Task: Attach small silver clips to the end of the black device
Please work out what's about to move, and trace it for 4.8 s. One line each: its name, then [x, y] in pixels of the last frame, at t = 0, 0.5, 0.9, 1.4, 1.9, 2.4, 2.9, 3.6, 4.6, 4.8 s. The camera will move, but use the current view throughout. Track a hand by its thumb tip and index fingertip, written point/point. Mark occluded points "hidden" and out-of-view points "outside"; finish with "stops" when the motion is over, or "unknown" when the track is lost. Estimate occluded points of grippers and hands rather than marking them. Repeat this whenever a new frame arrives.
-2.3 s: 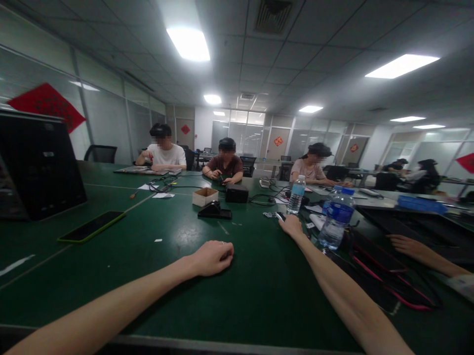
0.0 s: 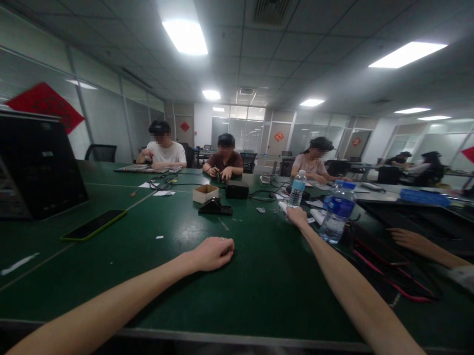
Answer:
black device with silver frame: [284, 208] [288, 210] [288, 209] [259, 222] [246, 262] [231, 268] stops
pile of small silver clips: [260, 209] [260, 209] [260, 209] [260, 209] [260, 209] [260, 209] [260, 209] [260, 209] [259, 229] [259, 233]
left hand: [230, 254]/[230, 255] [230, 254]/[231, 255] [230, 255]/[231, 255] [232, 246]/[231, 242] [229, 244]/[226, 247] stops
right hand: [288, 208]/[288, 216] [289, 215]/[293, 210] [292, 215]/[292, 208] [263, 225]/[258, 220] [238, 271]/[252, 262] [264, 210]/[273, 208] [284, 205]/[293, 210] [268, 206]/[274, 206] [252, 230]/[254, 226] [254, 232]/[256, 224]

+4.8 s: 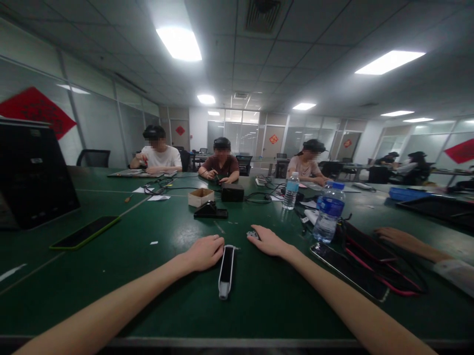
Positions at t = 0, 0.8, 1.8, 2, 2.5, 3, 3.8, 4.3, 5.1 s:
right hand: [249, 234]/[251, 226] [274, 224]/[272, 224] unknown

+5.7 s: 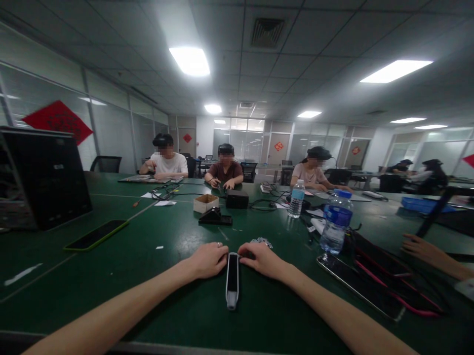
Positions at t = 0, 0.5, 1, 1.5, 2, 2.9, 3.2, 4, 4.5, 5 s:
black device with silver frame: [233, 279] [233, 279] [233, 279] [233, 279] [233, 279] [233, 279] [233, 279] [233, 279] [233, 279] [247, 282]
left hand: [227, 258]/[224, 262] [228, 257]/[226, 262] [229, 257]/[226, 261] [228, 258]/[226, 261] [228, 258]/[226, 261] [226, 261]/[228, 256] [228, 258]/[232, 249] [223, 258]/[225, 257] [223, 258]/[226, 257] [224, 259]/[227, 260]
right hand: [241, 262]/[238, 258] [273, 241]/[270, 242] [272, 245]/[271, 246] [275, 240]/[273, 242] [274, 246]/[274, 247] [275, 251]/[272, 250] [268, 251]/[267, 252] [245, 259]/[242, 257] stops

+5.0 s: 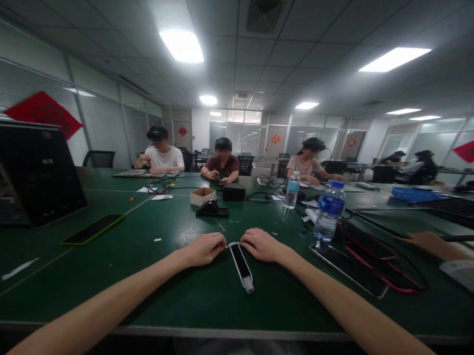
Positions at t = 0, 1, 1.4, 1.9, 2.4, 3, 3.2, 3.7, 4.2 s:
right hand: [243, 245]/[242, 246] [243, 244]/[241, 246] [243, 245]/[243, 247] [243, 246]/[244, 248] [245, 244]/[245, 244] [258, 228]/[261, 231] [256, 231]/[258, 232] [258, 229]/[259, 232] [265, 221]/[266, 225]

